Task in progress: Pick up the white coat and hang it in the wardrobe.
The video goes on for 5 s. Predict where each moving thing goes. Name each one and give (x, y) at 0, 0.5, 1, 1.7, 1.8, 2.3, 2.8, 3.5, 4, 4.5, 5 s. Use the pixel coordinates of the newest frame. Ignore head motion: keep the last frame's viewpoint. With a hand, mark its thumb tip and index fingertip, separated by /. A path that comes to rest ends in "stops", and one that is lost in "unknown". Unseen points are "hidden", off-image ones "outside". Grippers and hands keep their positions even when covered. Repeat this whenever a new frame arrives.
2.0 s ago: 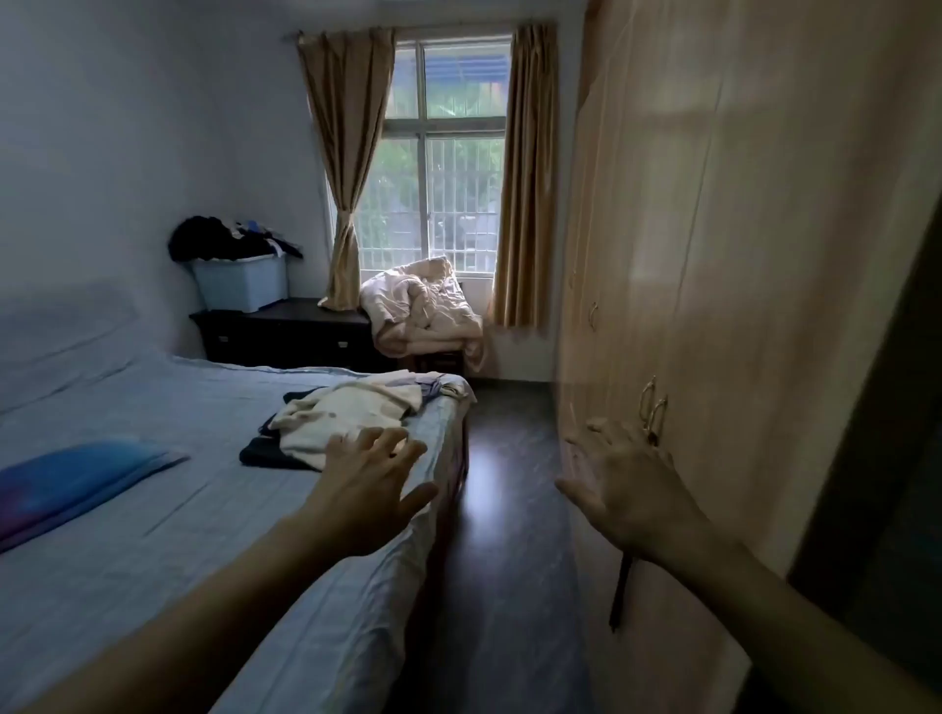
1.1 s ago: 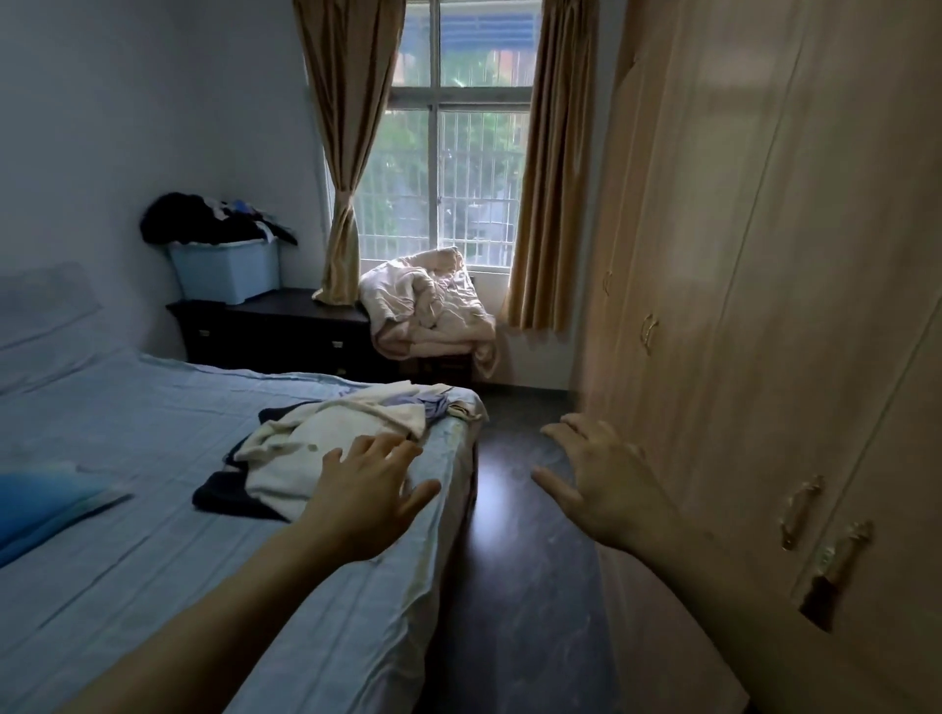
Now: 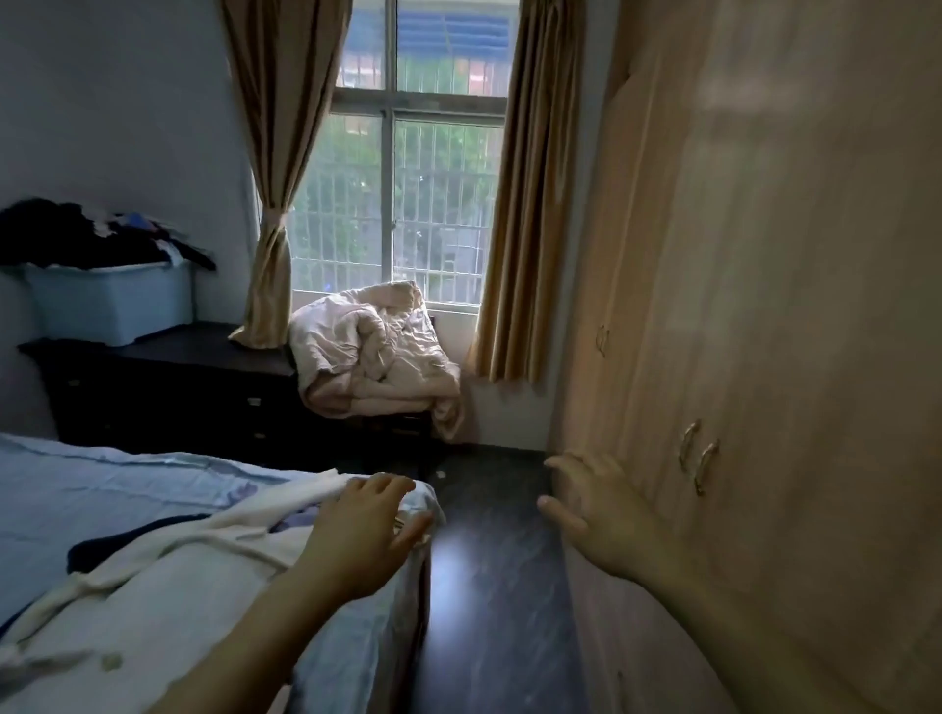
left hand: (429, 511)/(415, 484) (432, 438)/(413, 432) (413, 392)/(393, 389) (311, 407)/(290, 409) (297, 413)/(274, 417) (241, 441)/(210, 452) (146, 498)/(109, 528) (9, 664)/(2, 669) (39, 647)/outside (54, 657)/(17, 664) (30, 550)/(12, 581)
right hand: (538, 493)/(545, 455) (493, 425)/(496, 405) (453, 384)/(450, 370) (339, 381)/(331, 373) (326, 385)/(316, 378) (271, 401)/(252, 402) (186, 450)/(168, 449) (114, 527)/(101, 535) (95, 574)/(66, 578) (98, 589)/(72, 590) (107, 532)/(79, 529)

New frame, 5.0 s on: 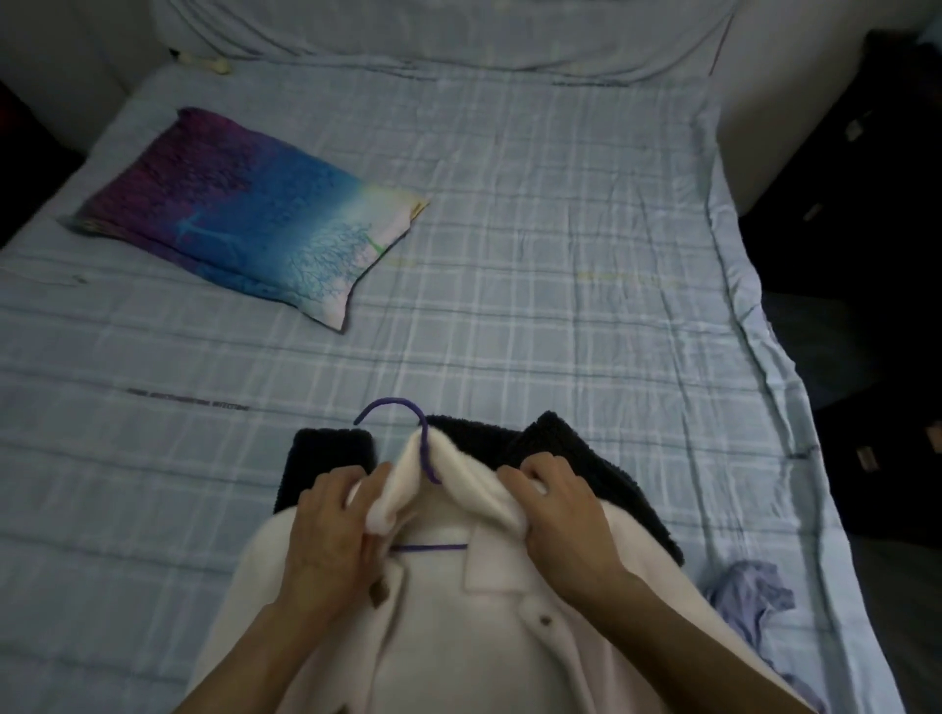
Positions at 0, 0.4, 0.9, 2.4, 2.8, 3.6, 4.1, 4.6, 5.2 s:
left hand: (378, 500)/(378, 476) (367, 583)/(373, 510) unknown
right hand: (517, 521)/(499, 481) (620, 620)/(584, 556) unknown

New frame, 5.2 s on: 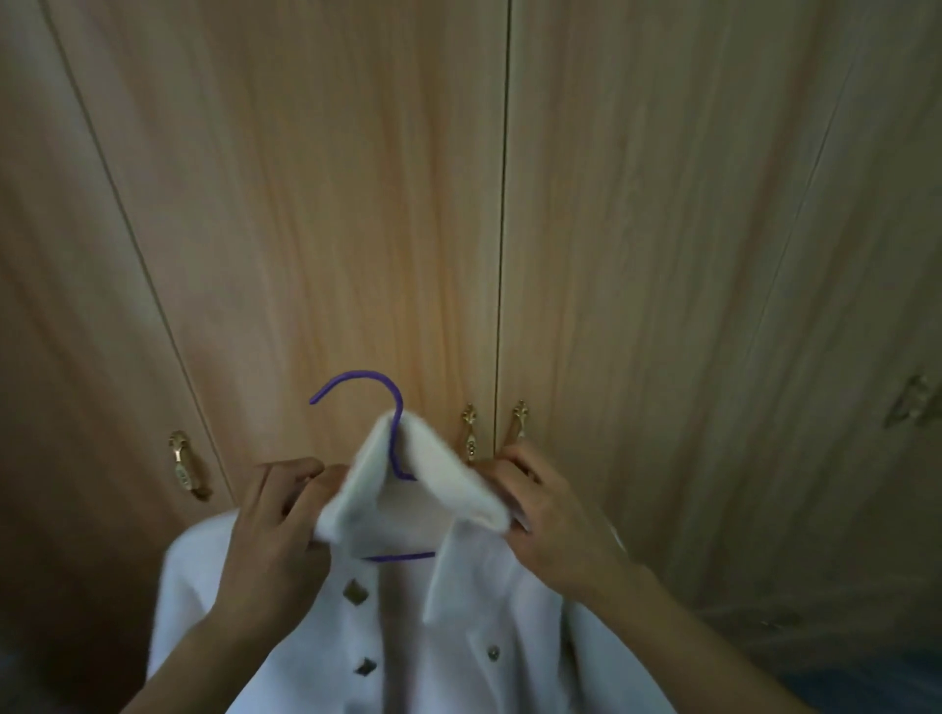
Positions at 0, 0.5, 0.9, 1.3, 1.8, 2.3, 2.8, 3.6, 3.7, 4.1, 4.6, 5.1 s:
white coat on purple hanger: (412, 611) (412, 611) (412, 611) (419, 599) (423, 592) (407, 602) (429, 626) outside outside outside outside outside
right-hinged wooden wardrobe door: (640, 309) (640, 309) (640, 309) (640, 309) (645, 297) (660, 312) (663, 294) (807, 347) (829, 359) outside outside outside
left hand: (310, 523)/(330, 465) (404, 526)/(433, 485) (370, 508)/(406, 466) (356, 527)/(387, 472) (351, 525)/(382, 474) (322, 539)/(360, 487) (331, 560)/(368, 509) outside/(526, 658) outside/(555, 690) outside outside/(795, 705) (674, 668)/(697, 616)
right hand: (493, 511)/(483, 475) (545, 546)/(537, 496) (520, 532)/(516, 480) (520, 457)/(516, 429) (505, 434)/(505, 420) (508, 472)/(513, 436) (561, 513)/(537, 462) (748, 655)/(716, 576) (790, 678)/(757, 588) outside outside outside

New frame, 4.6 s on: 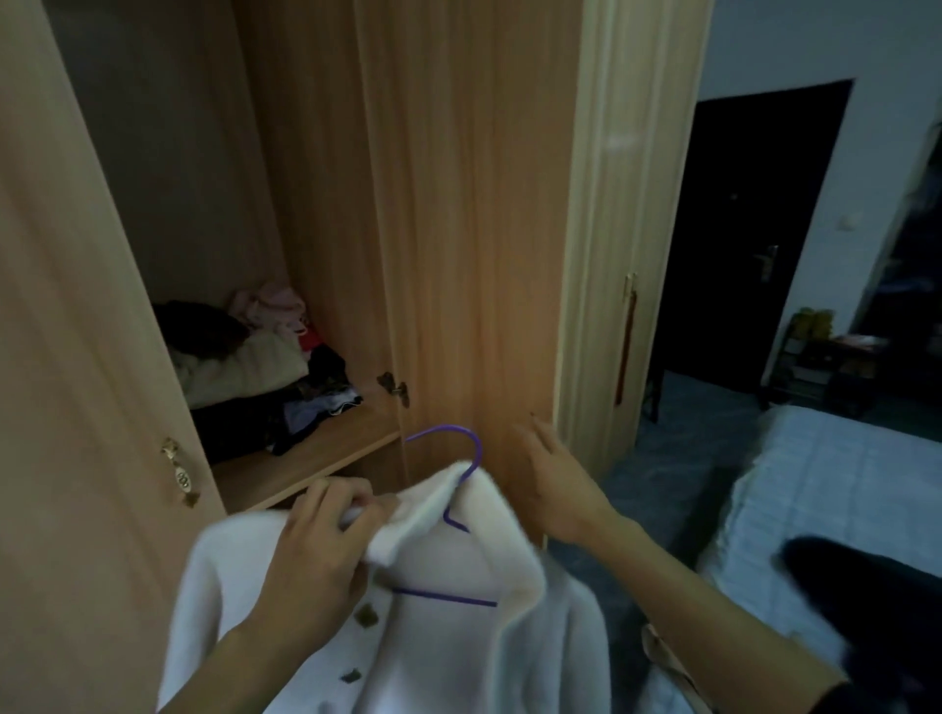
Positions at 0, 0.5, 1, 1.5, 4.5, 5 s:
white coat on purple hanger: (419, 626) (370, 619) (293, 664) (328, 617) (362, 592) (301, 691)
left-hinged wooden wardrobe door: (74, 383) (74, 383) (74, 383) (74, 383) outside outside
left hand: (366, 544)/(386, 501) (307, 514)/(312, 477) (216, 574)/(223, 525) (267, 567)/(262, 501) (173, 500)/(159, 502) (36, 651)/(41, 596)
right hand: (501, 479)/(511, 430) (450, 531)/(426, 499) (363, 539)/(349, 511) (379, 497)/(370, 479) (386, 484)/(368, 472) (323, 549)/(294, 536)

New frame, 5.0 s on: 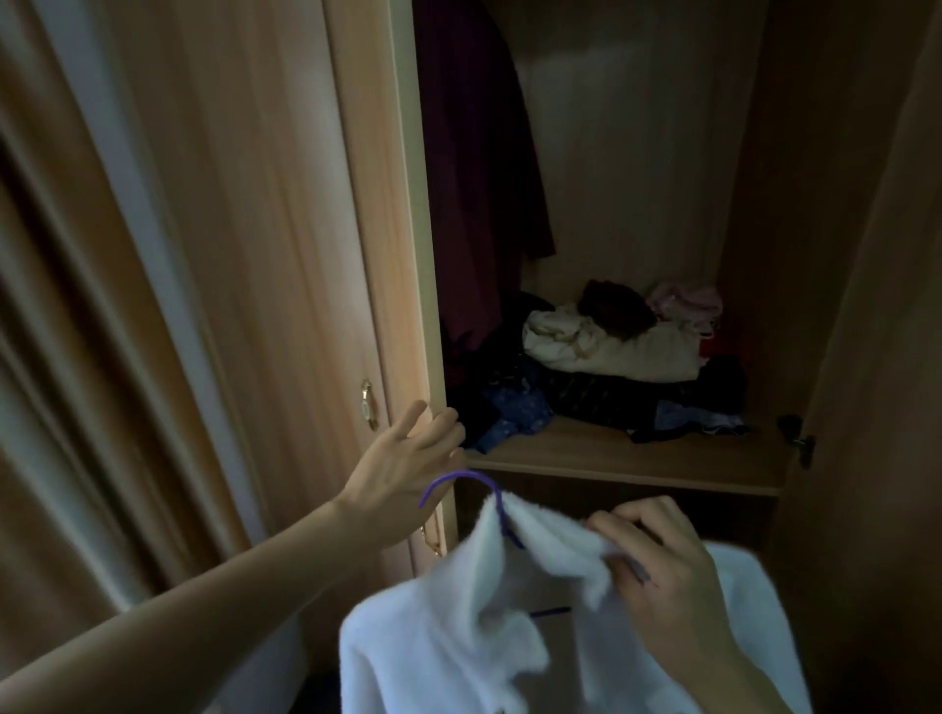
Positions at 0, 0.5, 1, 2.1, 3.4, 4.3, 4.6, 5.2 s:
white coat on purple hanger: (545, 640) (447, 632) (388, 643) (475, 573) (692, 381) (643, 198) (689, 152) (725, 90)
left-hinged wooden wardrobe door: (395, 272) (293, 282) (239, 301) (170, 303) (170, 303) (170, 303) hidden hidden
left hand: (439, 479)/(451, 451) (298, 500)/(307, 482) (197, 523)/(227, 492) (394, 459)/(393, 428) (634, 165)/(622, 163) (621, 24)/(617, 14) (665, 8)/outside outside
right hand: (608, 548)/(590, 518) (491, 560)/(471, 520) (392, 557)/(372, 519) (534, 454)/(530, 428) (838, 158)/(816, 149) (714, 19)/outside (752, 1)/outside outside

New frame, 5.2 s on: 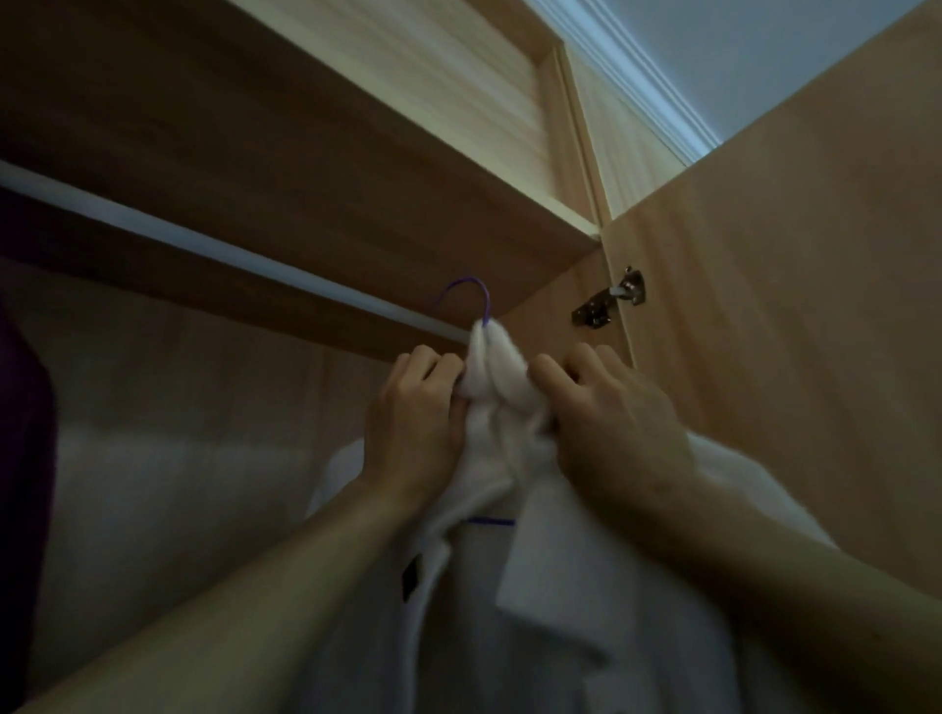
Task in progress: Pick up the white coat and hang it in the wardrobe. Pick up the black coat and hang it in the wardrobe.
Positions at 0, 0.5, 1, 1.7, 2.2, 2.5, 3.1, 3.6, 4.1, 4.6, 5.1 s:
white coat on purple hanger: (515, 581) (467, 534) (466, 465) (476, 477) (486, 505) (484, 662) (484, 662) (484, 662) (484, 662) (484, 662) hidden
left hand: (466, 386)/(458, 386) (445, 383)/(442, 380) (451, 362)/(448, 360) (464, 390)/(465, 389) (474, 414)/(462, 395) (462, 440)/(459, 418) (447, 595)/(442, 542) (531, 687)/(507, 613) outside unknown
right hand: (553, 422)/(548, 384) (491, 387)/(491, 360) (487, 377)/(481, 355) (489, 422)/(490, 405) (484, 423)/(488, 402) (484, 459)/(500, 428) (483, 571)/(498, 517) (612, 708)/(609, 608) outside unknown

